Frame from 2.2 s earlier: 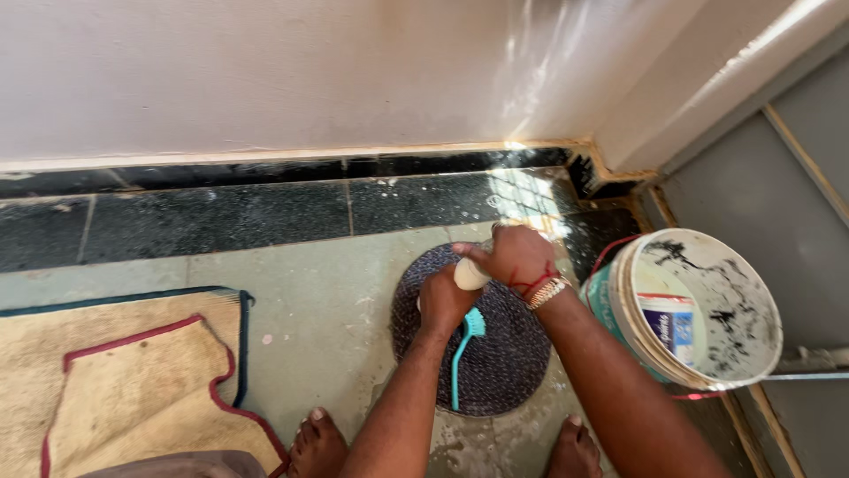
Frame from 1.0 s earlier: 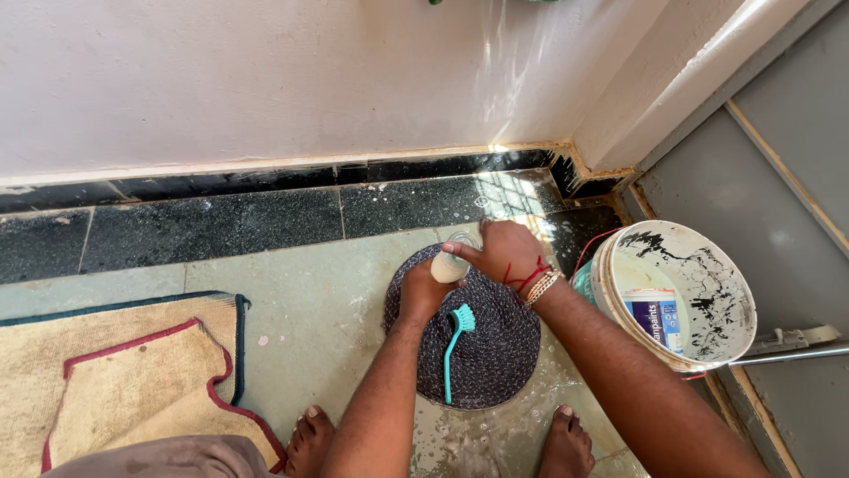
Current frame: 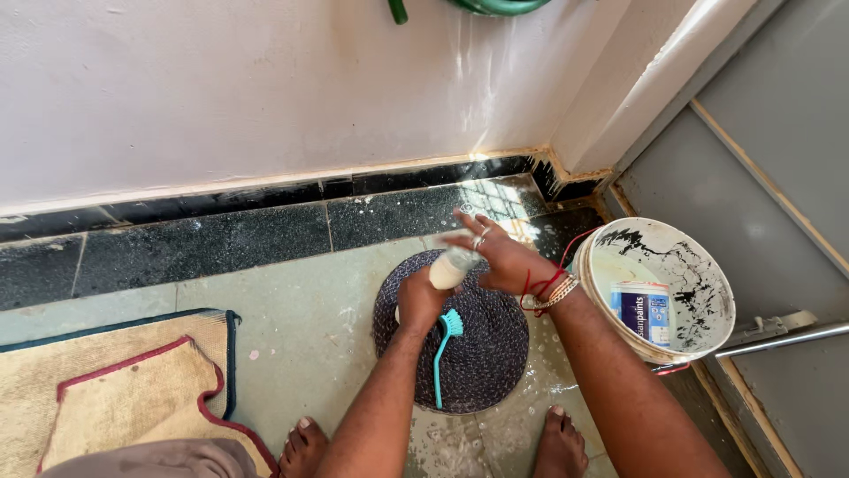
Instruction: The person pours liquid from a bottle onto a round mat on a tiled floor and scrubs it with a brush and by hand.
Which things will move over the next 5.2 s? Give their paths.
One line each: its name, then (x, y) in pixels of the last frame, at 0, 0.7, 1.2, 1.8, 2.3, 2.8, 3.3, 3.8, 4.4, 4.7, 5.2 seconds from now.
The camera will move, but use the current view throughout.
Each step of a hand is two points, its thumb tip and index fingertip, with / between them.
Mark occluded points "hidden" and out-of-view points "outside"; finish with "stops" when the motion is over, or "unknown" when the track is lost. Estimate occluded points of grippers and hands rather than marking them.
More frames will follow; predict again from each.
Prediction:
white detergent bottle: (435, 283) (401, 242) (372, 244) (339, 233) (333, 235) (335, 231) (375, 210) (445, 229) (451, 278) (439, 277) (434, 249)
clear plastic bottle cap: (463, 254) (486, 196) (478, 209) (445, 250) (476, 237) (498, 233) (533, 219) (584, 211) stops
left hand: (462, 288)/(445, 277) (442, 258)/(428, 229) (430, 261)/(392, 233) (401, 271)/(365, 230) (396, 272)/(364, 231) (393, 266)/(365, 230) (429, 249)/(406, 213) (487, 277)/(471, 237) (494, 326)/(475, 284) (480, 326)/(461, 284) (483, 287)/(462, 248)
right hand: (477, 285)/(440, 238) (475, 229)/(468, 179) (478, 239)/(478, 189) (450, 273)/(448, 231) (476, 255)/(480, 221) (494, 249)/(500, 221) (530, 235)/(536, 209) (579, 226)/(591, 203) (579, 223)/(591, 202) (578, 224)/(589, 204) (575, 225)/(583, 206)

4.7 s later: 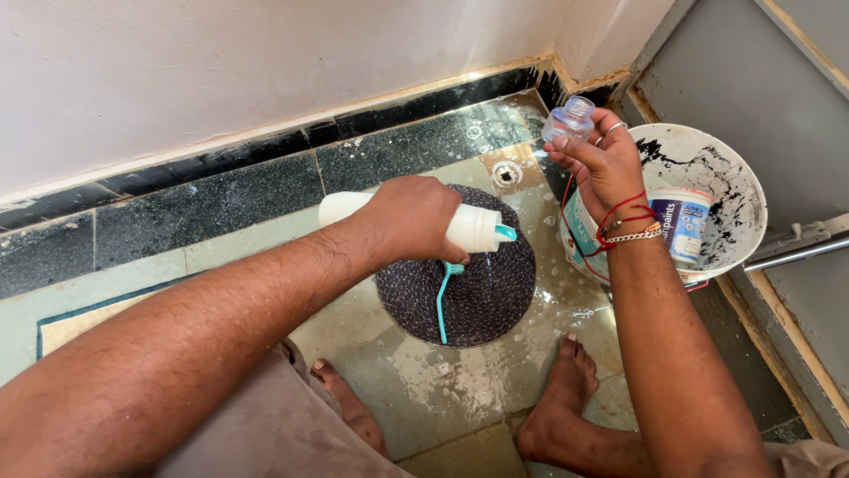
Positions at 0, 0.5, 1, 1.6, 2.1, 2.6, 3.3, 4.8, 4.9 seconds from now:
white detergent bottle: (411, 219) (404, 190) (339, 194) (309, 256) (283, 221) (375, 126) (411, 173) (344, 191) (346, 188)
clear plastic bottle cap: (568, 123) (565, 125) (553, 126) (526, 131) (528, 132) (554, 121) (553, 106) (422, 149) (421, 149)
left hand: (459, 265)/(438, 223) (460, 224)/(437, 185) (398, 221)/(371, 189) (367, 281)/(341, 249) (348, 245)/(319, 214) (430, 147)/(401, 118) (458, 172)/(426, 157) (408, 211)/(376, 181) (407, 210)/(375, 181)
right hand: (563, 140)/(576, 115) (560, 142)/(570, 118) (549, 142)/(560, 118) (525, 147)/(534, 122) (525, 146)/(535, 125) (551, 135)/(561, 114) (551, 131)/(566, 90) (412, 172)/(425, 137) (410, 166)/(428, 137)

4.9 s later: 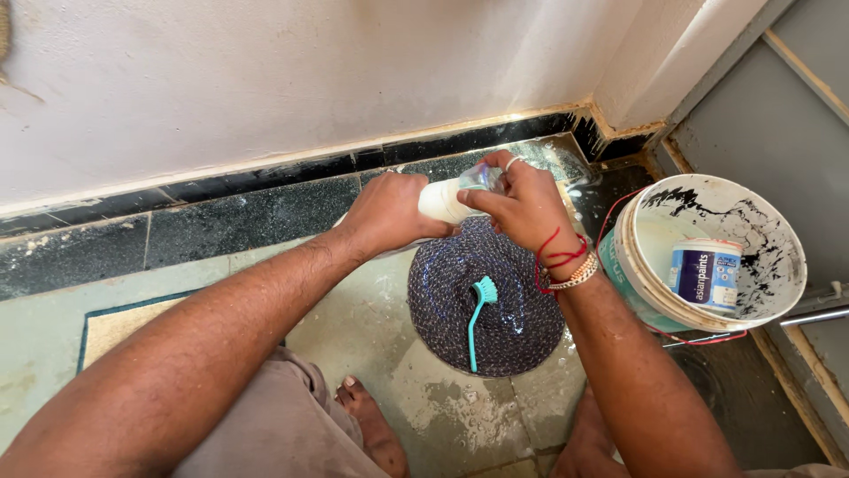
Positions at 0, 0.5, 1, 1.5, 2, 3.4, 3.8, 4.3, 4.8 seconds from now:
white detergent bottle: (401, 212) (377, 199) (347, 190) (354, 187) stops
clear plastic bottle cap: (480, 182) (399, 144) (334, 160) (340, 155) stops
turquoise scrub brush: (476, 312) (477, 310) (490, 295) (450, 249) (451, 279) (491, 243) (464, 279) (468, 241) (481, 225)
left hand: (455, 237)/(425, 207) (390, 200)/(372, 184) (357, 202)/(334, 201) (453, 307)/(413, 296) (463, 317)/(421, 306) stops
right hand: (463, 196)/(480, 170) (469, 305)/(491, 306) (485, 304)/(494, 304) (455, 260)/(455, 261) (462, 291)/(464, 291) (501, 252)/(490, 252) (480, 287)/(468, 290) (474, 245)/(475, 252) (484, 234)/(484, 239)

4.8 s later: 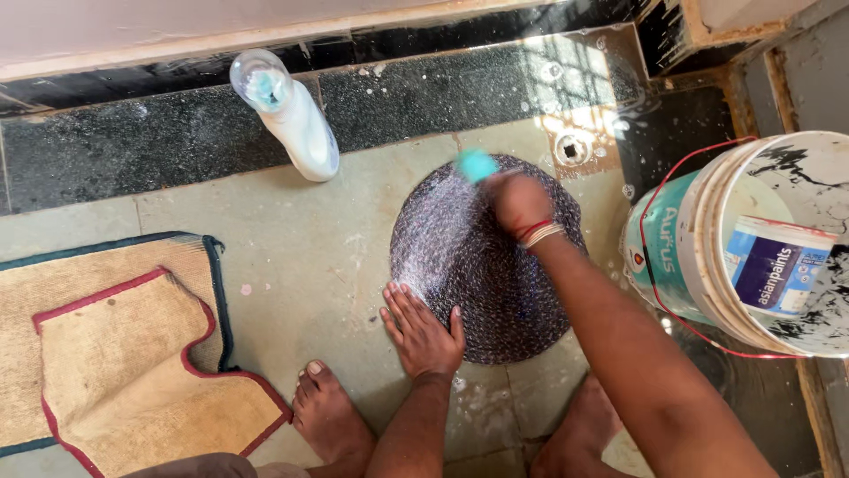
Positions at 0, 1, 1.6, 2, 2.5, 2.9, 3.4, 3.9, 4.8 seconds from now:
turquoise scrub brush: (491, 178) (524, 196) (449, 242) (553, 218) (564, 224) (557, 219) (518, 208) (531, 218) (508, 297)
round dark woven mat: (488, 259) (488, 259) (488, 259) (488, 259) (488, 259) (488, 250) (479, 213) (474, 224) (474, 224)
left hand: (454, 306)/(400, 285) (454, 302)/(402, 283) (457, 304)/(404, 284) (459, 304)/(405, 283) (456, 301)/(403, 280) (418, 249)/(394, 241) (482, 225)/(459, 184) (476, 254)/(455, 211) (496, 309)/(442, 247)
right hand: (492, 185)/(490, 189) (516, 200)/(518, 207) (455, 251)/(460, 260) (555, 217)/(558, 230) (568, 220)/(576, 236) (557, 215)/(563, 229) (519, 207)/(528, 222) (532, 218)/(547, 239) (513, 300)/(532, 306)

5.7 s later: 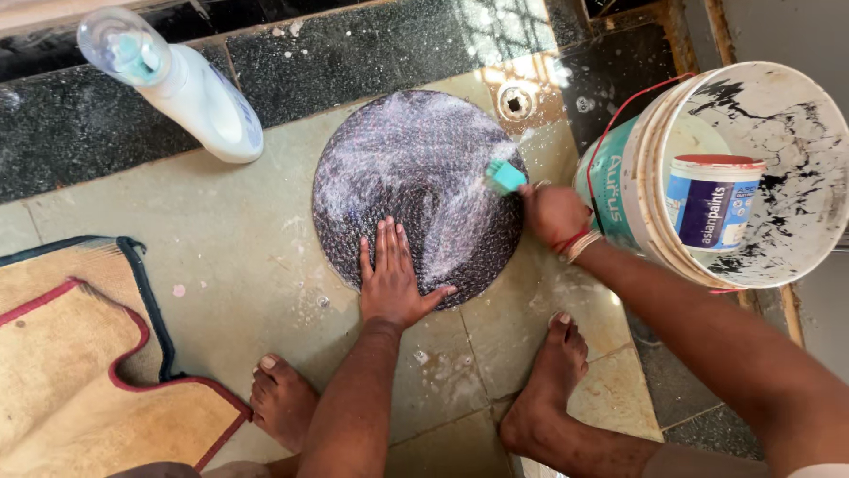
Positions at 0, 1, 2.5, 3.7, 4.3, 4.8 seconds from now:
turquoise scrub brush: (521, 187) (551, 199) (476, 212) (386, 213) (381, 270) (355, 195)
left hand: (452, 285)/(395, 225) (432, 264)/(398, 221) (434, 271)/(393, 226) (422, 296)/(354, 265) (408, 299)/(341, 285) (407, 307)/(333, 284)
right hand: (518, 208)/(530, 219) (524, 251)/(533, 255) (493, 225)/(496, 225) (401, 221)/(403, 218) (392, 258)/(401, 257) (362, 199)/(380, 206)

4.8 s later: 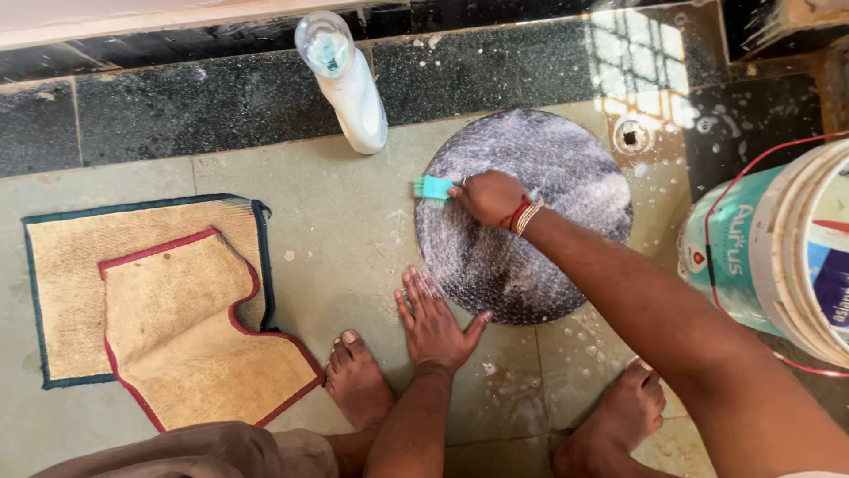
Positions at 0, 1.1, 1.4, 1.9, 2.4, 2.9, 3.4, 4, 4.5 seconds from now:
turquoise scrub brush: (452, 191) (523, 199) (526, 194) (488, 266) (529, 280) (542, 233) (541, 319) (603, 185) (576, 263)
left hand: (489, 308)/(421, 272) (486, 307)/(422, 271) (489, 311)/(432, 267) (498, 321)/(429, 269) (495, 317)/(439, 265) (474, 301)/(442, 263) (480, 301)/(439, 260) (479, 306)/(441, 266) (481, 298)/(442, 258)
right hand: (459, 195)/(473, 205) (540, 224)/(522, 206) (532, 203)/(552, 215) (502, 277)/(511, 277) (537, 287)/(551, 284) (553, 266)/(563, 267) (556, 309)/(567, 309) (605, 194)/(621, 211) (583, 273)/(589, 273)

